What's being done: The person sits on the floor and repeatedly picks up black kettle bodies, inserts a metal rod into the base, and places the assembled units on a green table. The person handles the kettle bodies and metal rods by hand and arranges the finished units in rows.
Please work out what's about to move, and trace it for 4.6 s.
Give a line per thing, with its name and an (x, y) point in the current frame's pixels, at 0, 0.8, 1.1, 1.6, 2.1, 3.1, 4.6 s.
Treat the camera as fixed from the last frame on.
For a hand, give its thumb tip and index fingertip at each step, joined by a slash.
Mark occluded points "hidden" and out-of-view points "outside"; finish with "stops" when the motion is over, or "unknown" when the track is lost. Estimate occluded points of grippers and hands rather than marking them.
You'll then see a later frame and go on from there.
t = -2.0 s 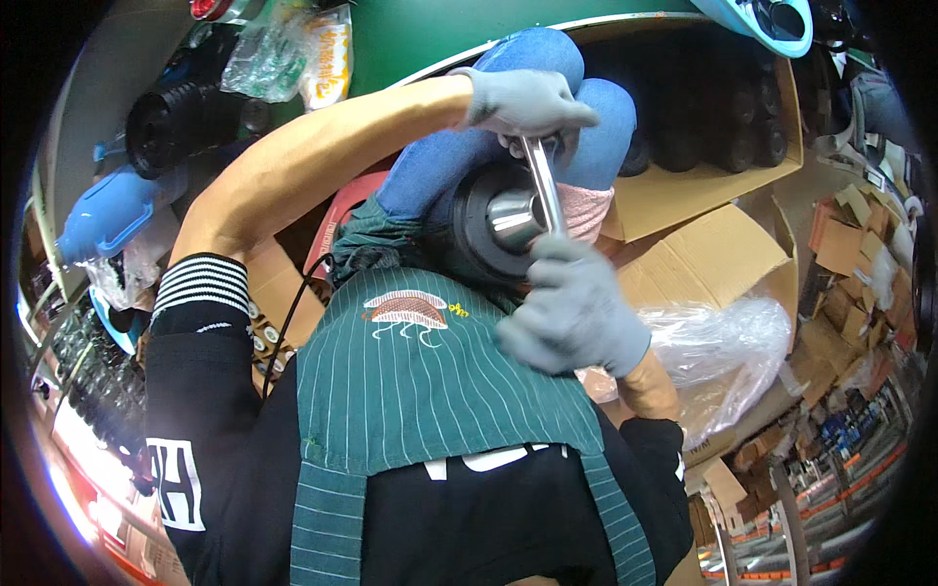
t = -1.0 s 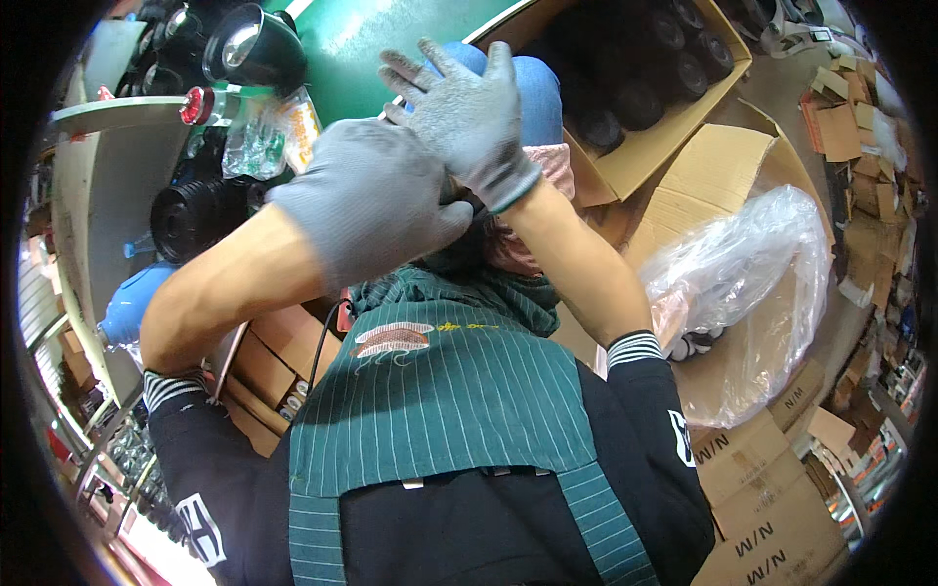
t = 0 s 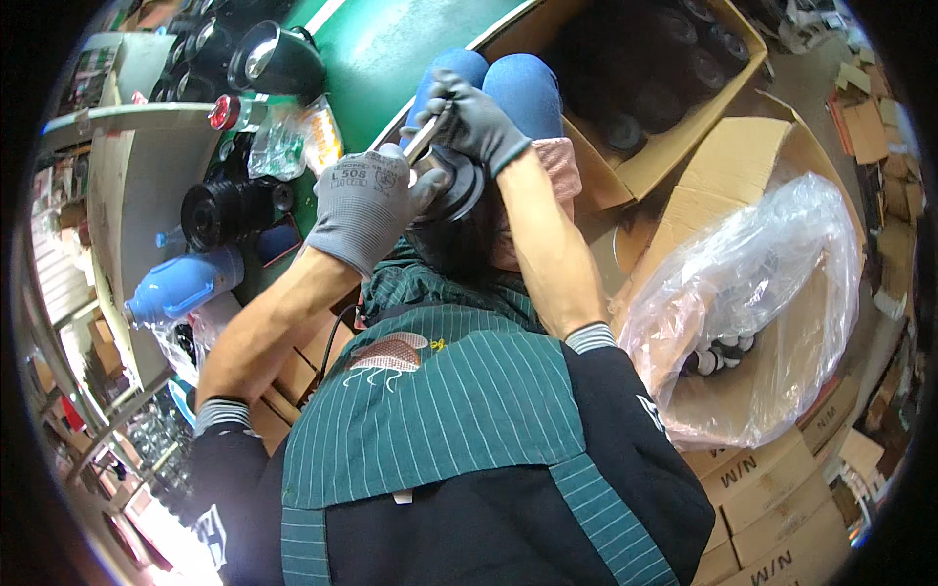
metal T-handle wrench: (418, 151) (440, 153) (439, 174) (475, 178) (378, 65) (369, 66) (369, 66)
black kettle body: (451, 220) (451, 220) (451, 220) (451, 220) (452, 193) outside outside
black kettle body: hidden hidden hidden hidden hidden outside (450, 39)
left hand: (442, 179)/(386, 179) (453, 182)/(418, 183) (449, 197)/(414, 189) (443, 199)/(442, 156) (390, 87)/(373, 103) outside (242, 59)/(251, 29)
right hand: (438, 71)/(436, 93) (480, 73)/(494, 104) (505, 90)/(515, 130) (582, 181)/(569, 219) (464, 253)/(483, 165) (452, 22)/outside (449, 75)/(454, 37)

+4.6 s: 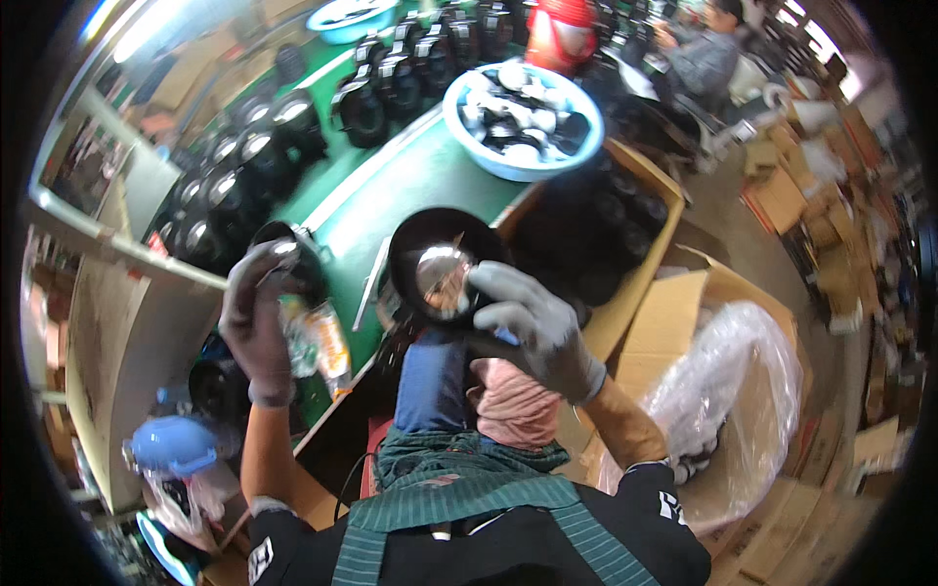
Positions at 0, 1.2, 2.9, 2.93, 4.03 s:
black kettle body: (444, 274) (390, 393) (426, 358) (431, 361) (423, 372)
black round base cap: hidden hidden (511, 330) (514, 334) (520, 354)
left hand: (298, 289)/(304, 261) (351, 383)/(369, 377) (366, 358)/(361, 324) (368, 362)/(365, 328) (389, 360)/(396, 335)
right hand: (476, 338)/(485, 318) (526, 253)/(550, 233) (524, 309)/(489, 297) (515, 304)/(483, 293) (517, 344)/(510, 307)

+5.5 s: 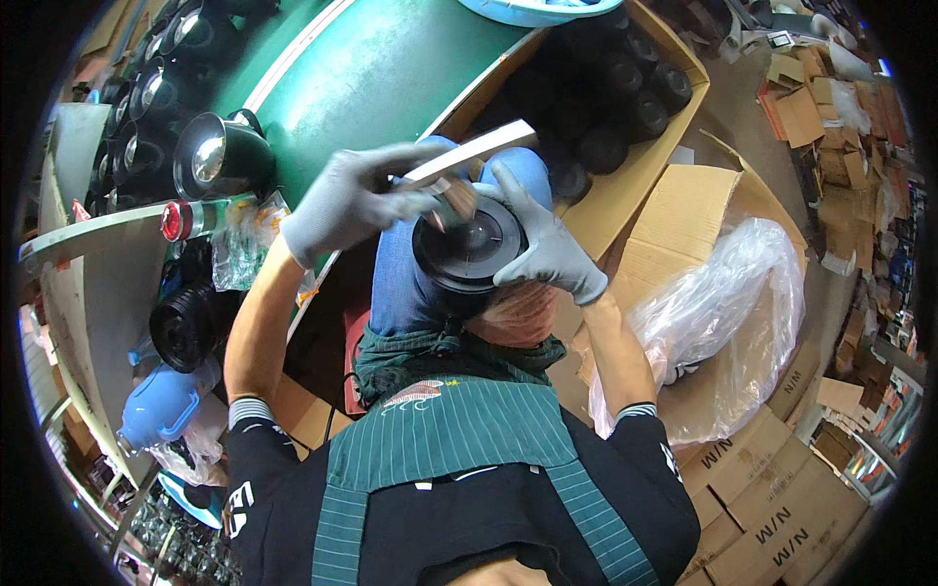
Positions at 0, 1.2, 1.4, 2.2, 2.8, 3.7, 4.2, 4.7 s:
metal T-handle wrench: (451, 168) (382, 260) (419, 295) (514, 334) (456, 306) (433, 275) (444, 283) (477, 289)
black kettle body: (466, 261) (470, 343) (470, 343) (473, 341) (458, 325) stops
black round base cap: (469, 242) (442, 301) (443, 293) (488, 336) (457, 304) (458, 299) (451, 310) (464, 315)
left hand: (431, 205)/(442, 148) (464, 318)/(425, 253) (456, 304)/(412, 241) (593, 265)/(584, 265) (447, 333)/(452, 282) (454, 312)/(419, 264) (404, 261)/(426, 252) (476, 215)/(460, 233)
right hand: (496, 287)/(495, 163) (349, 247)/(322, 236) (363, 218)/(341, 214) (481, 438)/(504, 419) (559, 251)/(529, 313) (423, 166)/(412, 202) (536, 218)/(532, 266) (558, 345)/(534, 346)

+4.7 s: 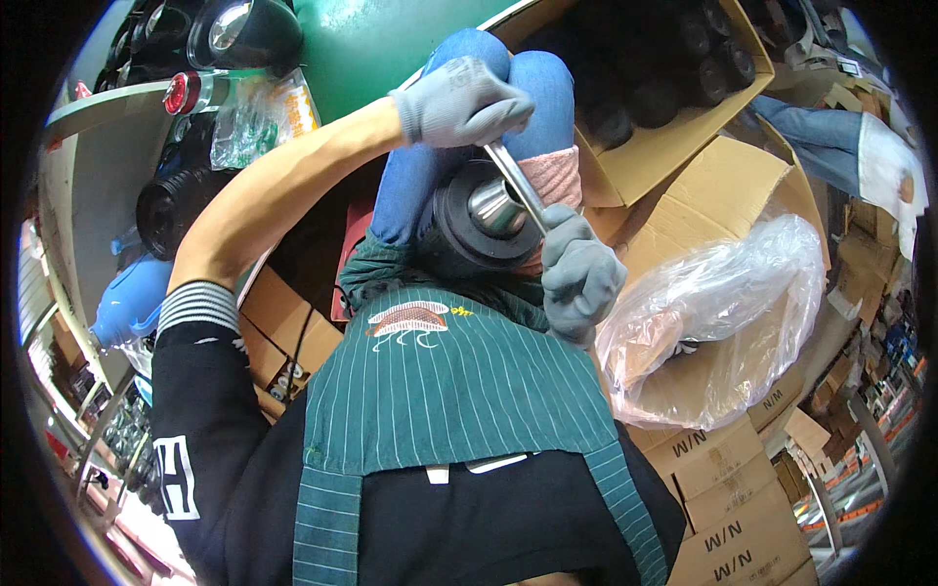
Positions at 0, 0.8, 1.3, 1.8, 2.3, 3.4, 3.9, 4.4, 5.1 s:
metal T-handle wrench: (511, 190) (359, 26) (352, 33) stops
black kettle body: (472, 231) (517, 104) outside hidden outside stops
black kettle body: hidden hidden hidden hidden hidden (432, 168) (267, 148) (314, 95) (445, 121)
black round base cap: (490, 217) (637, 103) hidden hidden hidden hidden hidden hidden hidden
black round base cap: hidden hidden hidden hidden hidden hidden hidden (599, 110) (551, 128)
left hand: (526, 111)/(501, 131) (385, 82)/(359, 36) outside unknown
right hand: (595, 273)/(564, 270) (602, 185)/(626, 100) outside outside outside (516, 281)/(536, 253) (577, 79)/(603, 75) (569, 100)/(586, 92) (498, 234)/(555, 85)

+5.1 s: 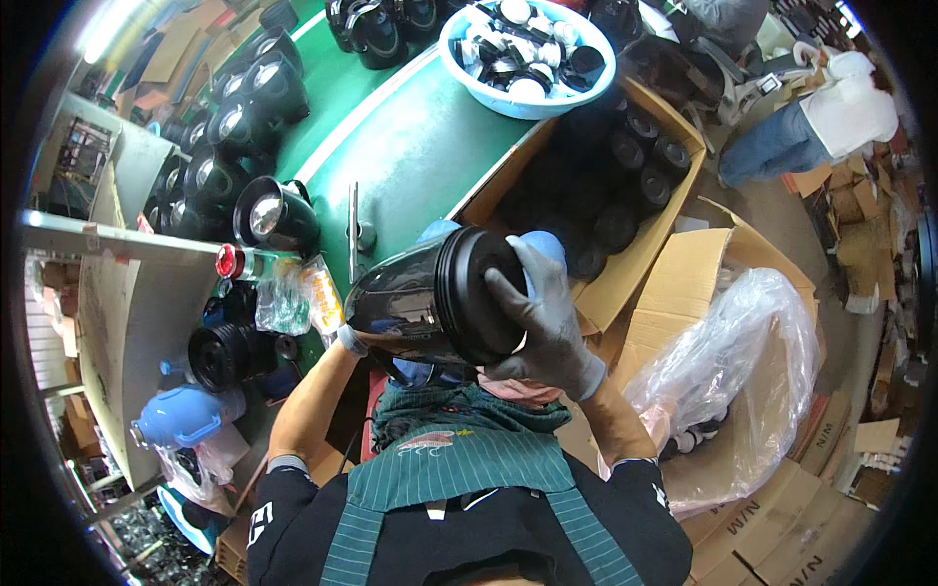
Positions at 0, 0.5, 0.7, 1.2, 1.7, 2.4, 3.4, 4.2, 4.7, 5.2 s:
metal T-handle wrench: (356, 231) (356, 231) (356, 231) (356, 231) (356, 231) (356, 231) (406, 224) (442, 335) (483, 351) (400, 225)
black kettle body: (425, 300) (417, 307) (430, 318) (425, 315) (441, 319) (408, 329) (464, 334) (457, 362) (472, 364) (464, 367)
black round base cap: (487, 296) (510, 282) (518, 291) (510, 295) (520, 308) (491, 329) (464, 319) (454, 350) (481, 360) (467, 356)
left hand: (403, 295)/(422, 271) (369, 304)/(365, 271) (373, 325)/(374, 294) (344, 303)/(364, 286) (371, 301)/(376, 274) (350, 309)/(376, 286) (397, 255)/(396, 225) (423, 304)/(413, 259) (589, 307)/(578, 338) (374, 219)/(388, 245)
right hand: (472, 374)/(476, 271) (516, 314)/(512, 283) (519, 301)/(510, 270) (477, 365)/(488, 275) (497, 312)/(505, 256) (496, 360)/(502, 279) (493, 335)/(491, 242) (500, 284)/(474, 285) (391, 425)/(415, 417) (469, 409)/(482, 333)

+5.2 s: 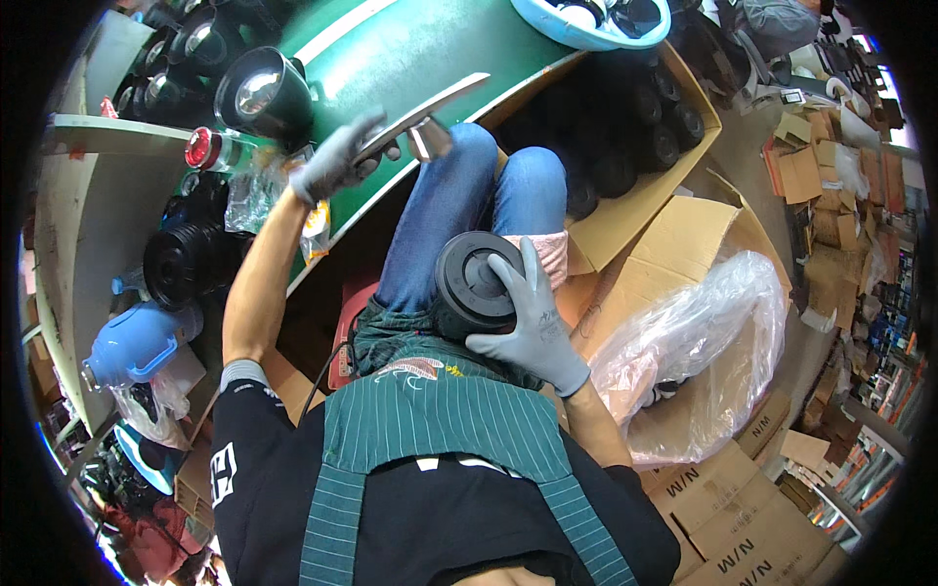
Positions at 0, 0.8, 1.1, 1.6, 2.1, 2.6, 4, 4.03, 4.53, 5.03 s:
metal T-handle wrench: (419, 122) (372, 114) stops
black kettle body: (476, 289) outside outside outside stops
black kettle body: hidden outside outside outside hidden (560, 166) (390, 188) (396, 187) (445, 210) (450, 226)
black round base cap: hidden hidden hidden hidden hidden hidden (572, 114) (567, 115) (529, 211) (555, 199)
left hand: (391, 110)/(400, 143) (405, 44)/outside outside outside unknown
right hand: (476, 337)/(503, 255) (489, 51)/(481, 49) (455, 81)/(475, 50) (458, 83)/(477, 53) (456, 49)/(481, 20) (551, 236)/(578, 203) (551, 132)/(560, 111) (556, 146)/(560, 106) (516, 287)/(542, 185) (588, 228)/(544, 171)

